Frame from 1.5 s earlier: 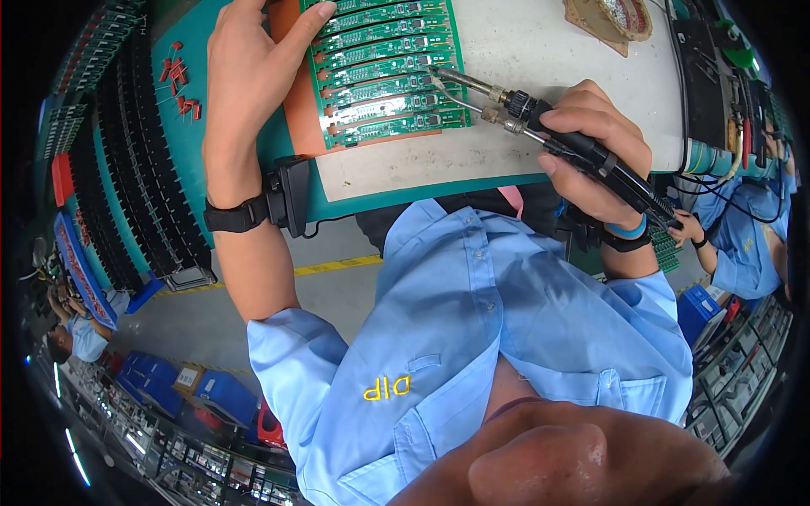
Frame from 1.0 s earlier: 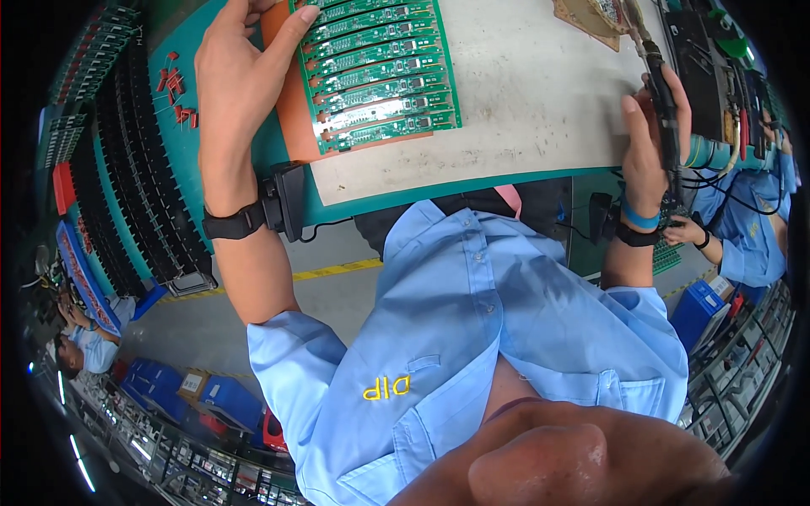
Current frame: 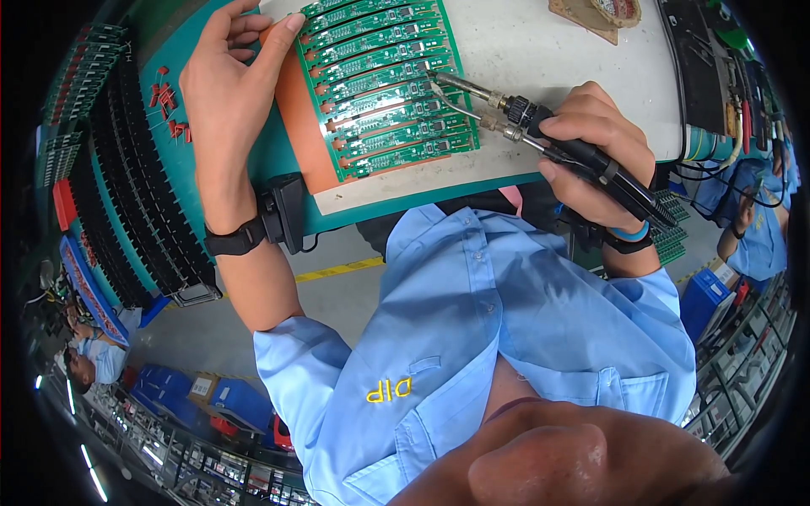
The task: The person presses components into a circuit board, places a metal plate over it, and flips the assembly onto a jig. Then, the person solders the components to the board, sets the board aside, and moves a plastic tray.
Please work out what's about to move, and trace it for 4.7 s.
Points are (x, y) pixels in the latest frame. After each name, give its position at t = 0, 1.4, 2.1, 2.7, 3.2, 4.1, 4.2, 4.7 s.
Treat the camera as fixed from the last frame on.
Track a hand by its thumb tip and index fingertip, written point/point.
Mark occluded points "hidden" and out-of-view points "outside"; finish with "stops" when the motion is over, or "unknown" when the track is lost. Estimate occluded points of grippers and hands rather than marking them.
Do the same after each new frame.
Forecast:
soldering iron: (557, 142) (642, 123) (569, 130) (576, 119) (571, 111) (624, 114) (601, 124) (587, 120)
green circuit board panel: (385, 83) (393, 88) (394, 86) (395, 86) (396, 86) (417, 99) stops
metal plate with orange face: (301, 126) (307, 123) (308, 123) (309, 126) (310, 126) (330, 128) stops
left hand: (299, 22)/(258, 4) (304, 23)/outside (315, 29)/(277, 0) (314, 31)/(277, 1) (318, 31)/(278, 3) (327, 43)/(295, 5) stops
right hand: (548, 165)/(548, 124) (606, 133)/(637, 90) (552, 154)/(554, 111) (558, 141)/(563, 98) (553, 136)/(554, 89) (613, 128)/(642, 85) (581, 149)/(592, 100) (568, 145)/(571, 99)

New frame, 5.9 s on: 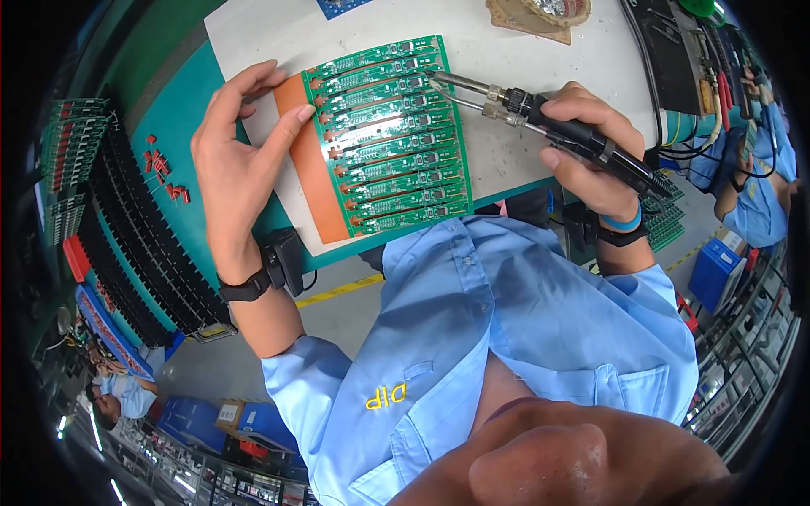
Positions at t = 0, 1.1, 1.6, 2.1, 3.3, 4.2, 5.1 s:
soldering iron: (557, 125) (627, 86) (555, 105) (548, 105) (610, 81) (630, 74) (570, 24)
green circuit board panel: (389, 137) (397, 135) (394, 139) (397, 142) (347, 83) outside outside
metal plate with orange face: (314, 171) (310, 171) (310, 170) (310, 172) (368, 224) (368, 224) (395, 128)
left hand: (303, 107)/(271, 66) (312, 110)/(282, 66) (311, 114)/(282, 68) (312, 118)/(285, 72) (314, 125)/(310, 143) unknown
right hand: (542, 159)/(542, 109) (586, 110)/(601, 70) (541, 133)/(538, 87) (536, 134)/(530, 86) (578, 71)/(590, 36) (625, 77)/(630, 48) (320, 231)/(304, 182)

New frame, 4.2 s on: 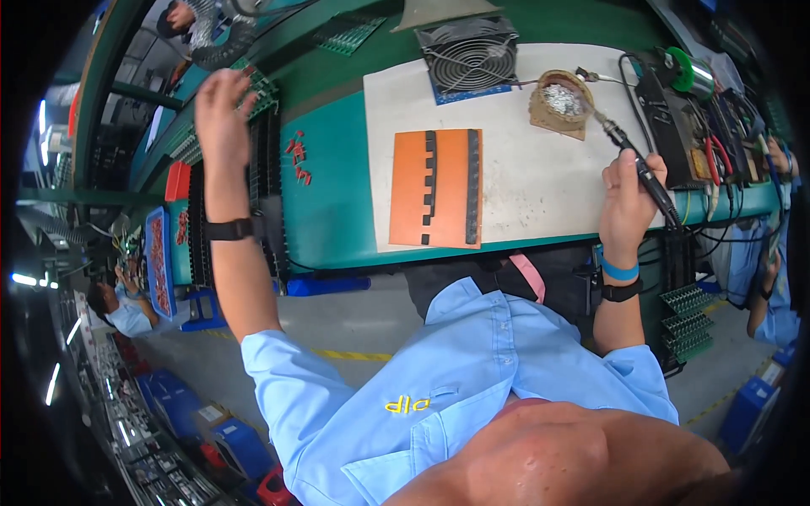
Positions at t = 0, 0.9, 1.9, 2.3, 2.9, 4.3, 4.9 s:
soldering iron: (633, 158) (569, 110) stops
green circuit board panel: hidden (219, 94) (325, 146) (406, 166) (429, 193) (438, 189) (429, 196)
metal plate with orange face: (437, 187) (459, 179) (498, 222) (572, 153) (481, 175) (517, 174) (485, 175)
left hand: (224, 73)/(227, 71) (212, 91)/(212, 82) (282, 169)/(301, 154) (347, 169)/(354, 163) (410, 185)/(412, 177) (392, 186)/(398, 177) (412, 187)/(413, 177)
right hand: (630, 161)/(637, 140) (390, 242)/(393, 201) (481, 256)/(473, 223) (607, 174)/(606, 143) (504, 175)/(526, 128) (537, 158)/(542, 119) (503, 174)/(526, 123)

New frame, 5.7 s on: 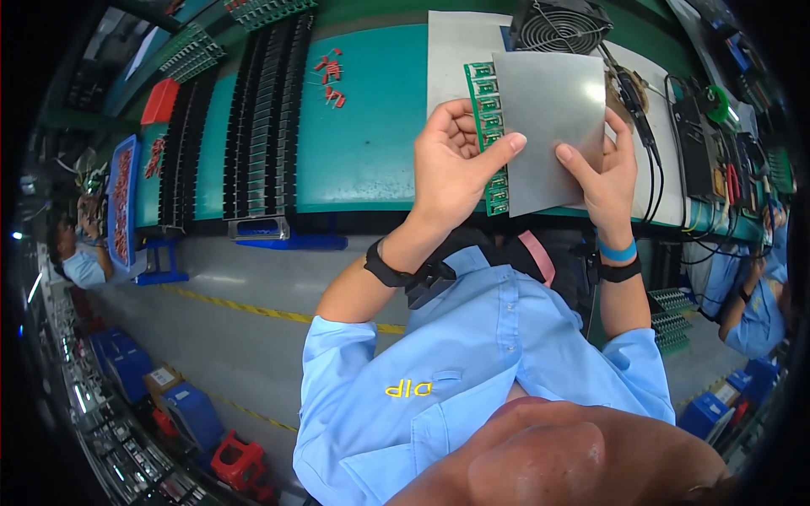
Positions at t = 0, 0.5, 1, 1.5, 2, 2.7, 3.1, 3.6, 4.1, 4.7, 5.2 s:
green circuit board panel: (491, 137) (507, 120) (534, 156) (523, 159) (451, 97) stops
metal plate with orange face: (551, 130) (585, 138) (534, 214) (523, 223) (467, 155) stops
black slotted plastic tray: (266, 120) (266, 120) (266, 120) (266, 120) (266, 120) (264, 123) (267, 123) (275, 122) (318, 171) (559, 229) outside
left hand: (514, 130)/(493, 108) (524, 149)/(503, 116) (476, 129)/(488, 128) (494, 169)/(488, 130) (334, 97)/(274, 66) (234, 143)/(225, 157) (236, 145)/(238, 155) (244, 150)/(250, 150) (258, 221)/(272, 199) (523, 287)/(529, 226) (667, 416)/(673, 378)
right hand: (560, 147)/(588, 105) (572, 162)/(587, 135) (546, 193)/(552, 174) (529, 240)/(537, 194) (522, 220)/(540, 178) (522, 219)/(540, 183) unknown

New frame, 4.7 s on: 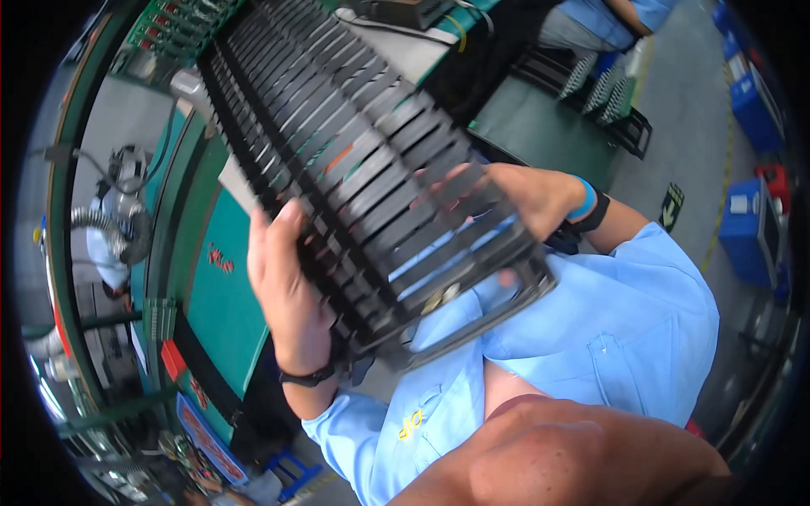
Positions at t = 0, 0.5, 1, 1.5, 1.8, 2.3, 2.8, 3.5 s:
black slotted plastic tray: (354, 164) (586, 146) (608, 147) (562, 158) (560, 154) (559, 107) (452, 74) hidden
left hand: (281, 207)/(286, 190) (576, 106)/(548, 94) (628, 193)/(603, 176) (521, 223)/(529, 216) (486, 180)/(496, 175) (465, 190)/(470, 186) (380, 192)/(417, 157) (264, 294)/(292, 282)
right hand: (501, 282)/(422, 205) (700, 219)/(666, 164) (700, 277)/(693, 255) (660, 264)/(654, 257) (651, 243)/(646, 240) (645, 199)/(640, 201) (649, 194)/(665, 194) (371, 59)/(346, 77)

